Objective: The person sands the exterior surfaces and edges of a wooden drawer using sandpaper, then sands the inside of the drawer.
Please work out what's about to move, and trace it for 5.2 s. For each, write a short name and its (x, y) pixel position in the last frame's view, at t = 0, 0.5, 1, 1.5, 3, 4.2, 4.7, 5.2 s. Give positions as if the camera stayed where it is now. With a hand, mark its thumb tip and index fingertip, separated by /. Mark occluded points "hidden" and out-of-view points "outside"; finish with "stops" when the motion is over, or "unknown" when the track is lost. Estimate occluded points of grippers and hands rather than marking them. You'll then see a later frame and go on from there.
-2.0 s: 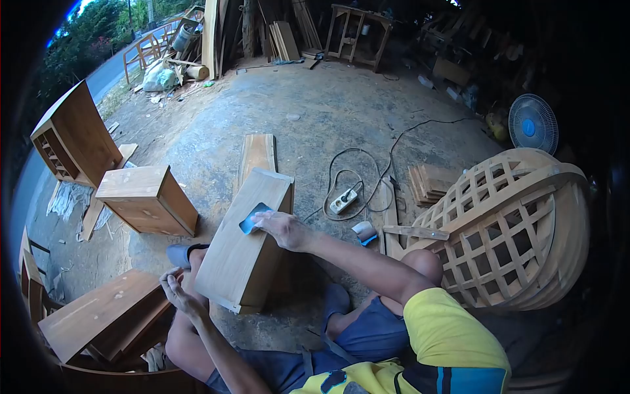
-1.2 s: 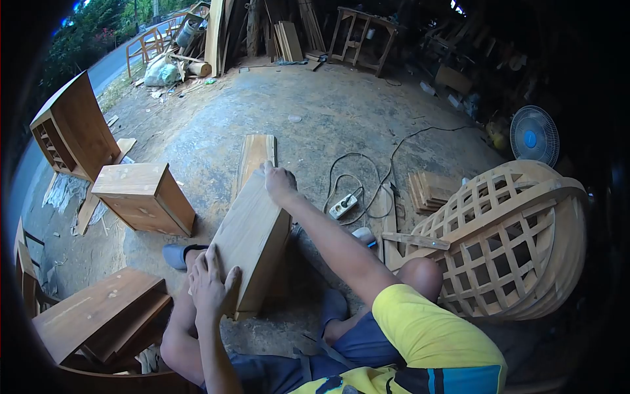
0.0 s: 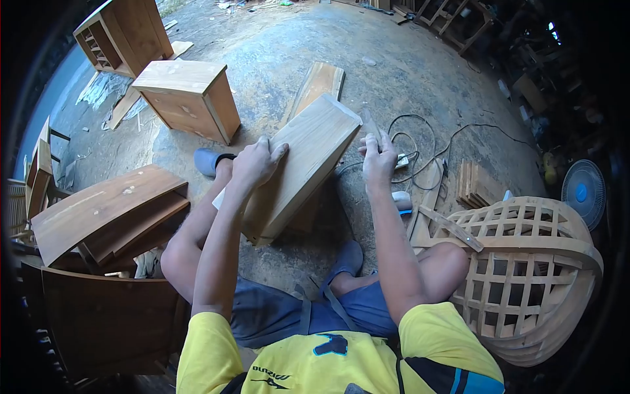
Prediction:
pale wooden drawer: (295, 167) (303, 179) (331, 139) (318, 146) (306, 168) (305, 168) (301, 170) (308, 178)
blue-backed sandpaper piece: (371, 128) (361, 194) hidden hidden hidden (316, 95) (326, 122) (323, 107)
left hand: (286, 145)/(264, 148) (317, 123)/(292, 144) (314, 173)/(299, 180) (309, 190)/(296, 192) (339, 247)/(336, 228) (329, 245)/(329, 226) stops
right hand: (364, 135)/(365, 130) (371, 183)/(367, 181) (344, 129)/(334, 120) (334, 140)/(327, 137) (322, 103)/(323, 100) (327, 108)/(326, 105) (333, 131)/(334, 127) (333, 121)/(333, 118)

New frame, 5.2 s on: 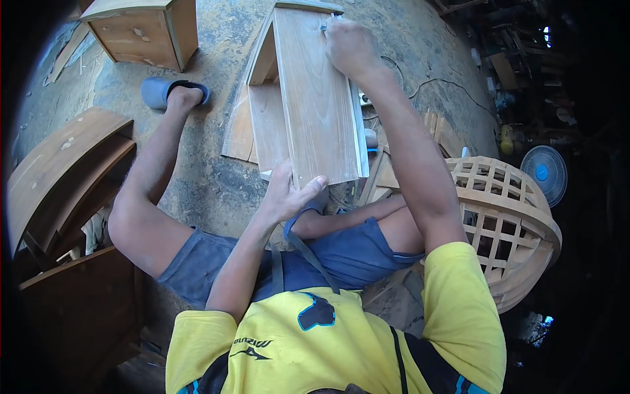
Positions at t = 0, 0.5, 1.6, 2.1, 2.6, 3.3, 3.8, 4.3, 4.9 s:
blue-backed sandpaper piece: (326, 27) (374, 193) (362, 184) (331, 39) (361, 90) (311, 153) (282, 215) (294, 175) (337, 143)
left hand: (324, 180)/(319, 164) (325, 196)/(319, 166) (320, 191)/(315, 171) (317, 192)/(314, 173) (319, 194)/(304, 144) (311, 194)/(303, 149) (295, 194)/(289, 150) (287, 179)/(290, 159) (269, 174)/(249, 138)
right hand: (336, 43)/(335, 40) (373, 192)/(375, 186) (360, 175)/(365, 171) (339, 55)/(342, 52) (368, 107)/(367, 105) (322, 181)/(318, 167) (294, 210)/(283, 197) (304, 175)/(311, 171) (344, 171)/(344, 153)

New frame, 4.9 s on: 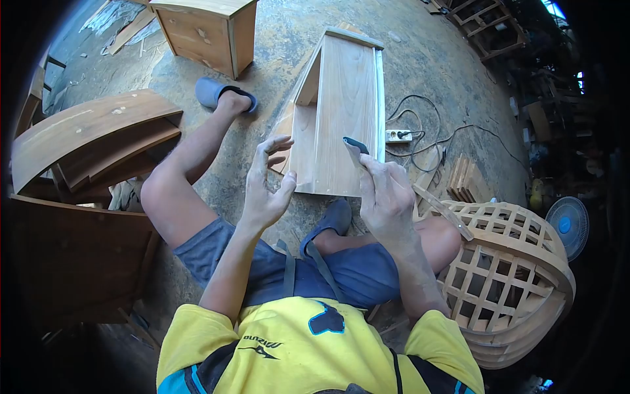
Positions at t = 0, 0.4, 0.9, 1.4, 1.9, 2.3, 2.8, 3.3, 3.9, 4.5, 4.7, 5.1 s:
blue-backed sandpaper piece: (356, 153) (318, 197) (318, 157) (314, 130) (312, 194) (321, 189) (325, 194) (292, 240) (392, 182) (367, 213) (370, 212) (365, 217)
left hand: (294, 173)/(283, 138) (312, 202)/(310, 190) (316, 199)/(315, 186) (315, 199)/(313, 186) (310, 197)/(311, 184) (307, 200)/(308, 189) (302, 198)/(309, 185) (311, 198)/(312, 183) outside/(412, 379) (314, 55)/(323, 17) (333, 60)/(336, 49) (335, 60)/(336, 47)
right hand: (360, 180)/(360, 161) (324, 210)/(312, 194) (325, 176)/(311, 160) (318, 143)/(307, 134) (322, 213)/(307, 198) (324, 211)/(316, 194) (326, 216)/(321, 199) (306, 244)/(304, 237) (380, 182)/(387, 184) (364, 213)/(361, 213) (357, 205)/(353, 204) (362, 207)/(358, 201)

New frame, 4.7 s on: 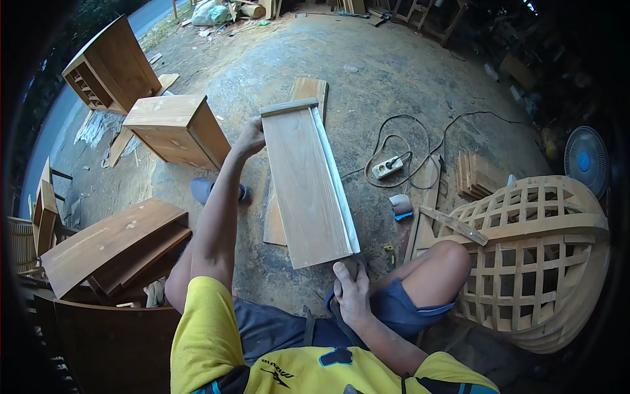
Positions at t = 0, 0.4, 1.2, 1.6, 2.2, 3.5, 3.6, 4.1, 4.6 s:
pale wooden drawer: (309, 187) (313, 188) (291, 178) (289, 174) (284, 185) (274, 185) stops
blue-backed sandpaper piece: (356, 266) (355, 270) (383, 143) (359, 124) (285, 169) (234, 189) (227, 199) (222, 201) (239, 225)
left hand: (282, 135)/(282, 121) (281, 136)/(278, 121) (220, 200)/(204, 197) (237, 214)/(218, 211) (253, 225)/(210, 201) (205, 183)/(213, 173) stops
right hand: (338, 265)/(340, 262) (345, 265)/(347, 256) (359, 144)/(367, 149) (336, 129)/(347, 132) (272, 171)/(279, 149) (218, 180)/(228, 179) (217, 184)/(225, 184) (217, 193)/(219, 190) (228, 210)/(233, 208)

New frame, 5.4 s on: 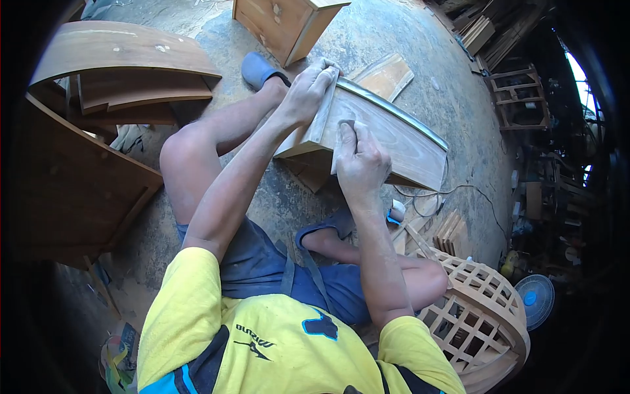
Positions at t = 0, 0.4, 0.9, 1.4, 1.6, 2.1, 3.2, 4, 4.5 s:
blue-backed sandpaper piece: (341, 144) (330, 151) (351, 114) (348, 112) (342, 106) (337, 111) (343, 95) (341, 109) (336, 109)
right hand: (343, 129)/(345, 127) (342, 134)/(346, 133) (352, 96)/(350, 98) (353, 92)/(353, 97) (347, 90)/(347, 92) (346, 95)/(348, 95) (352, 103)/(350, 95) (344, 92)/(345, 94) (344, 91)/(344, 94)

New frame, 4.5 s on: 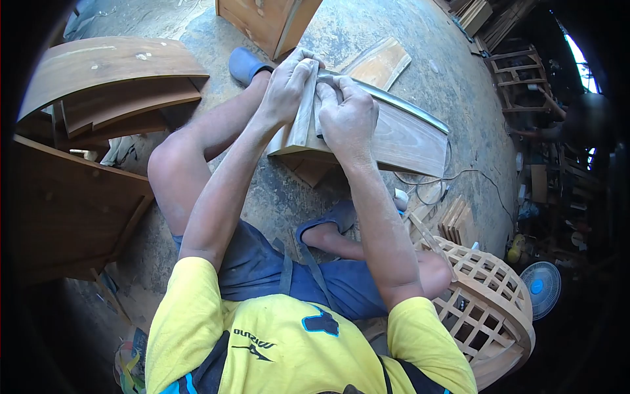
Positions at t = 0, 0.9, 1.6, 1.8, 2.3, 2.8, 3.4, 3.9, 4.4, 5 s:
blue-backed sandpaper piece: (321, 105) (313, 145) (318, 130) (308, 199) (323, 154) (312, 143) (426, 182) (362, 188) (335, 204) (389, 145)
left hand: (309, 65)/(321, 70) (307, 60)/(319, 66) (310, 61)/(321, 69) (308, 59)/(321, 66) (309, 60)/(321, 67) (305, 59)/(318, 65) (385, 168)/(410, 140) (350, 202)/(353, 182) (337, 220)/(338, 194) (293, 60)/(287, 37)
right hand: (328, 86)/(329, 88) (325, 129)/(324, 122) (329, 122)/(325, 115) (316, 177)/(314, 166) (344, 142)/(347, 139) (330, 147)/(332, 147) (439, 184)/(435, 173) (365, 190)/(369, 170) (355, 194)/(336, 175) (400, 125)/(400, 123)

